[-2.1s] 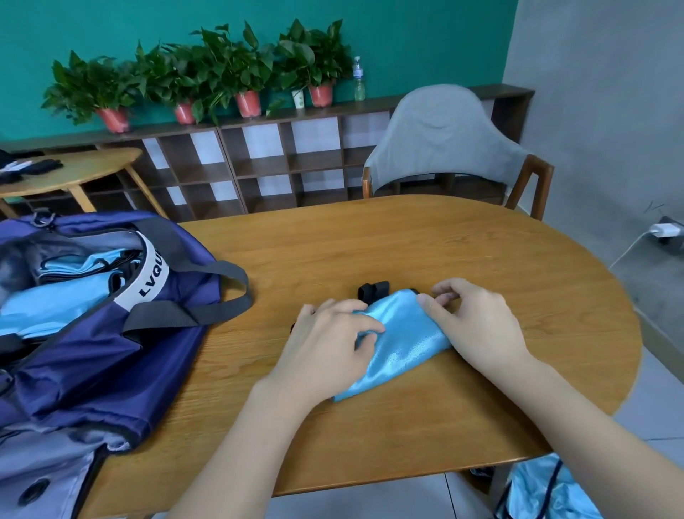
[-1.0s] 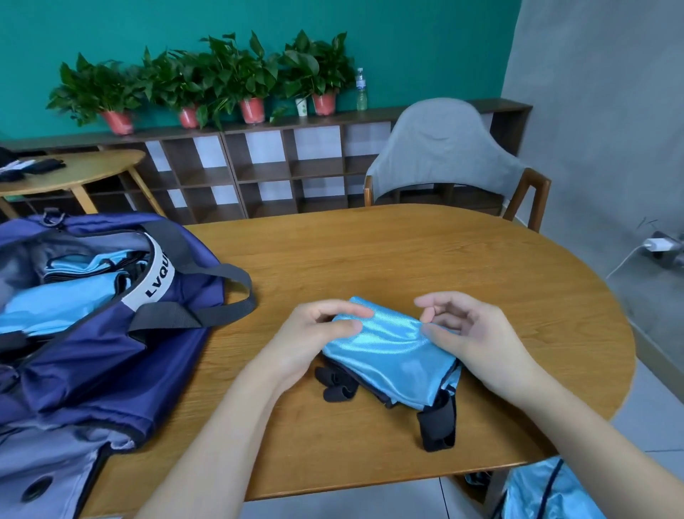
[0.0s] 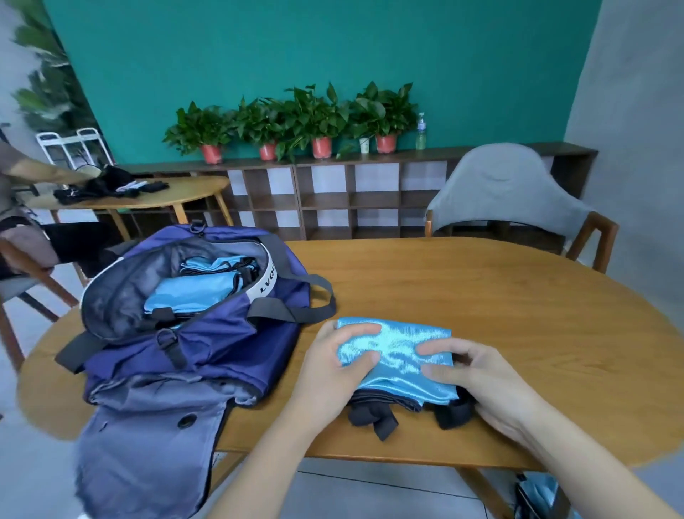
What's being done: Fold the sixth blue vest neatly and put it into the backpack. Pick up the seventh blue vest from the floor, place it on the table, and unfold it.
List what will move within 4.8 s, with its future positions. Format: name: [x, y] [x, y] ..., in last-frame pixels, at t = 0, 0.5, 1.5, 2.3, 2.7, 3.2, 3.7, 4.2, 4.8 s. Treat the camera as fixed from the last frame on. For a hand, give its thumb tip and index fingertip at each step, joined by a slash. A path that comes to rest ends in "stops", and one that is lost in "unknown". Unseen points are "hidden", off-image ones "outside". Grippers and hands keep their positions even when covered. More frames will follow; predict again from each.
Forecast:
light blue vest with black trim: [393, 362] [217, 309] [189, 292] stops
light blue vest with black trim: [543, 497] [543, 497] [543, 497] [543, 497] [543, 497] [543, 497] [543, 497] outside outside
left hand: [379, 351]/[383, 328] [193, 295]/[194, 283] [173, 295]/[171, 286] [318, 330]/[328, 315] outside outside outside outside outside
right hand: [423, 374]/[419, 354] [248, 319]/[249, 300] [200, 288]/[211, 287] [349, 351]/[351, 346] outside outside outside outside outside

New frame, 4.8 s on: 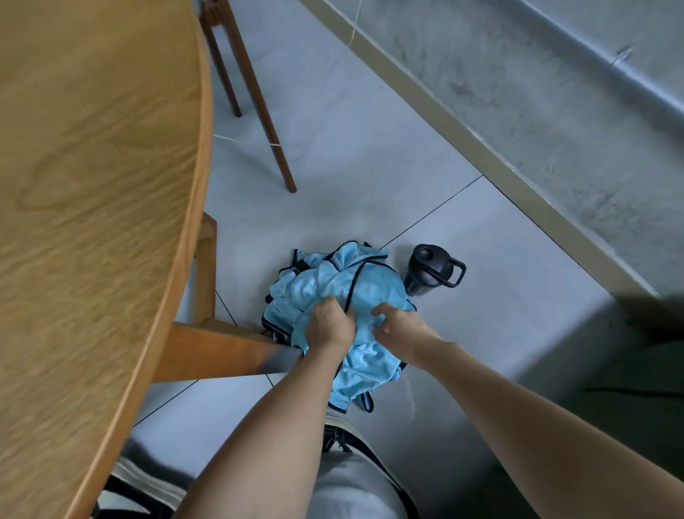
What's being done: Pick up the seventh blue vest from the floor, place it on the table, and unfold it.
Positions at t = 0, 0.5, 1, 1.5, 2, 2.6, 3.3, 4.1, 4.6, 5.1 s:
light blue vest with black trim: [361, 319] [362, 328] [371, 381] outside hidden hidden hidden hidden hidden hidden
left hand: [351, 307]/[337, 308] [337, 296]/[338, 299] [346, 307]/[354, 312] unknown
right hand: [379, 327]/[372, 313] [374, 299]/[369, 276] [370, 310]/[374, 317] unknown

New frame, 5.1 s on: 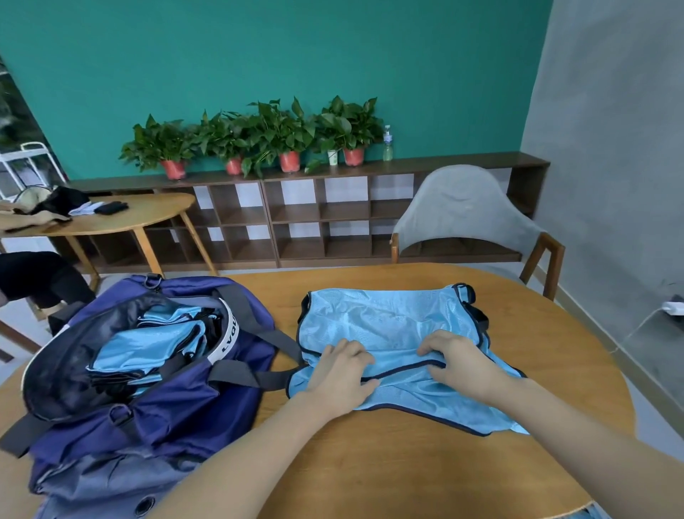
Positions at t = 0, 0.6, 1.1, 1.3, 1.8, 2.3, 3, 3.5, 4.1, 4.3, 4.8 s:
light blue vest with black trim: [395, 355] [409, 359] [410, 362] [410, 362] [405, 375] [400, 389] [396, 382] [396, 382] [407, 383] [406, 394] [411, 404]
left hand: [378, 373]/[375, 352] [409, 363]/[380, 335] [320, 334]/[338, 324] [289, 303]/[313, 282] [267, 458]/[315, 444] [322, 400]/[342, 387] [362, 360]/[367, 352] [369, 331]/[368, 335] [285, 350]/[305, 341] [277, 370]/[297, 360] [312, 491]/[323, 461]
right hand: [429, 367]/[420, 354] [422, 336]/[427, 347] [464, 330]/[455, 327] [490, 308]/[478, 304] [511, 434]/[490, 424] [467, 392]/[455, 383] [417, 358]/[421, 365] [420, 352]/[416, 343] [478, 344]/[470, 338] [501, 365]/[498, 364] [507, 506]/[492, 453]

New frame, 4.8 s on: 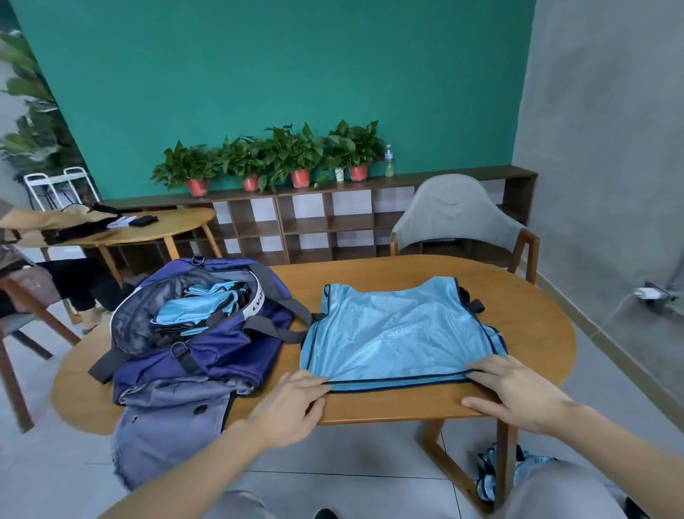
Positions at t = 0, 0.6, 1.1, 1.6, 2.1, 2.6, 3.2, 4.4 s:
light blue vest with black trim: [398, 337] [403, 359] [403, 319] [411, 173] [405, 204] [396, 266] [389, 208] [414, 342]
left hand: [324, 398]/[332, 384] [300, 388]/[307, 383] [283, 173]/[283, 178] outside [225, 23]/outside [303, 180]/[302, 181] [307, 99]/[309, 99] [329, 367]/[325, 374]
right hand: [466, 398]/[461, 375] [489, 387]/[490, 382] [540, 193]/[534, 189] outside outside [469, 175]/[474, 173] [465, 92]/[462, 97] [502, 368]/[508, 368]

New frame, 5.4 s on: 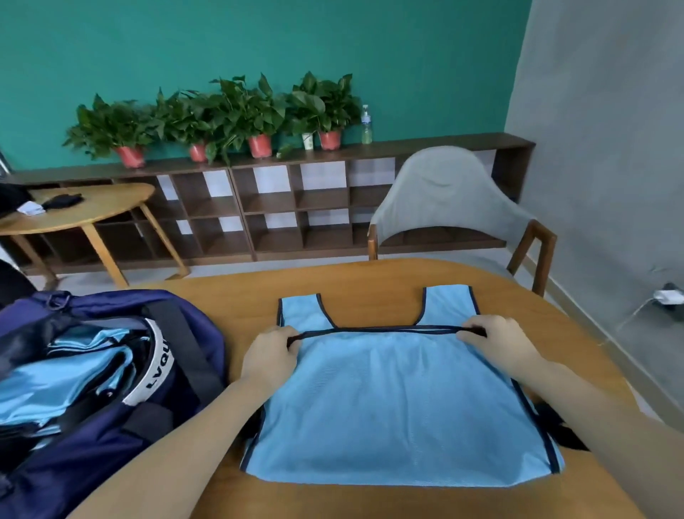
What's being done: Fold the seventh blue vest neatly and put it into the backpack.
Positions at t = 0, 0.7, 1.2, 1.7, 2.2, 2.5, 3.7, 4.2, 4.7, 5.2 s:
light blue vest with black trim: [400, 398] [433, 483] [417, 441] [414, 421] [408, 433] [421, 407] [400, 427] [411, 492] outside [415, 458]
left hand: [296, 342]/[300, 344] [289, 353]/[294, 356] [292, 352]/[293, 355] [290, 315]/[285, 310] [384, 445]/[354, 397] [374, 397]/[361, 355] outside/[334, 510] outside outside [312, 389]/[313, 382]
right hand: [459, 333]/[460, 339] [507, 338]/[505, 342] [474, 339]/[478, 343] [476, 299]/[480, 296] [439, 406]/[442, 361] [445, 398]/[469, 358] outside/[489, 498] outside outside [461, 381]/[466, 379]

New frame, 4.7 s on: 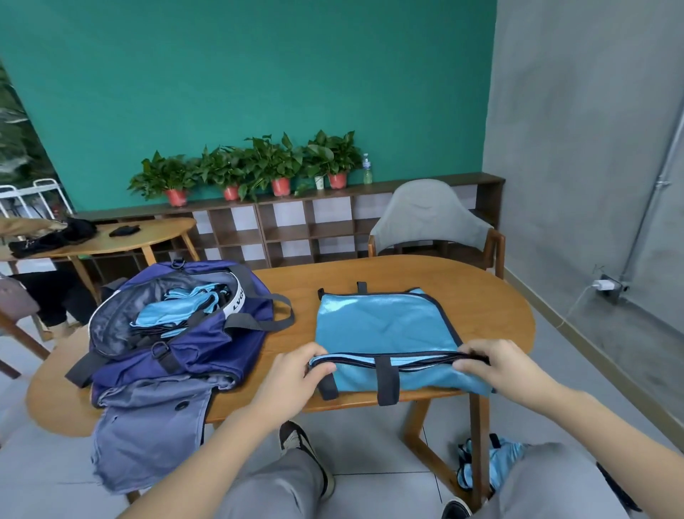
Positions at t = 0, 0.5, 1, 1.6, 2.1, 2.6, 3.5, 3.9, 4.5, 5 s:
light blue vest with black trim: [389, 340] [391, 332] [387, 343] [388, 346] [378, 348] [380, 348] [380, 345] [378, 333] [372, 325] [380, 349]
left hand: [332, 365]/[326, 368] [332, 302]/[333, 298] [335, 320]/[332, 315] [326, 312]/[324, 305] [329, 314]/[314, 306] [322, 305]/[315, 306] [399, 345]/[377, 323] [345, 327]/[323, 303] [372, 368]/[370, 358] [359, 390]/[362, 383]
right hand: [454, 364]/[457, 369] [416, 290]/[419, 290] [406, 308]/[415, 308] [410, 300]/[415, 303] [369, 309]/[378, 308] [353, 303]/[363, 289] [379, 319]/[371, 315] [400, 314]/[399, 310] [407, 357]/[407, 356] [422, 399]/[414, 387]

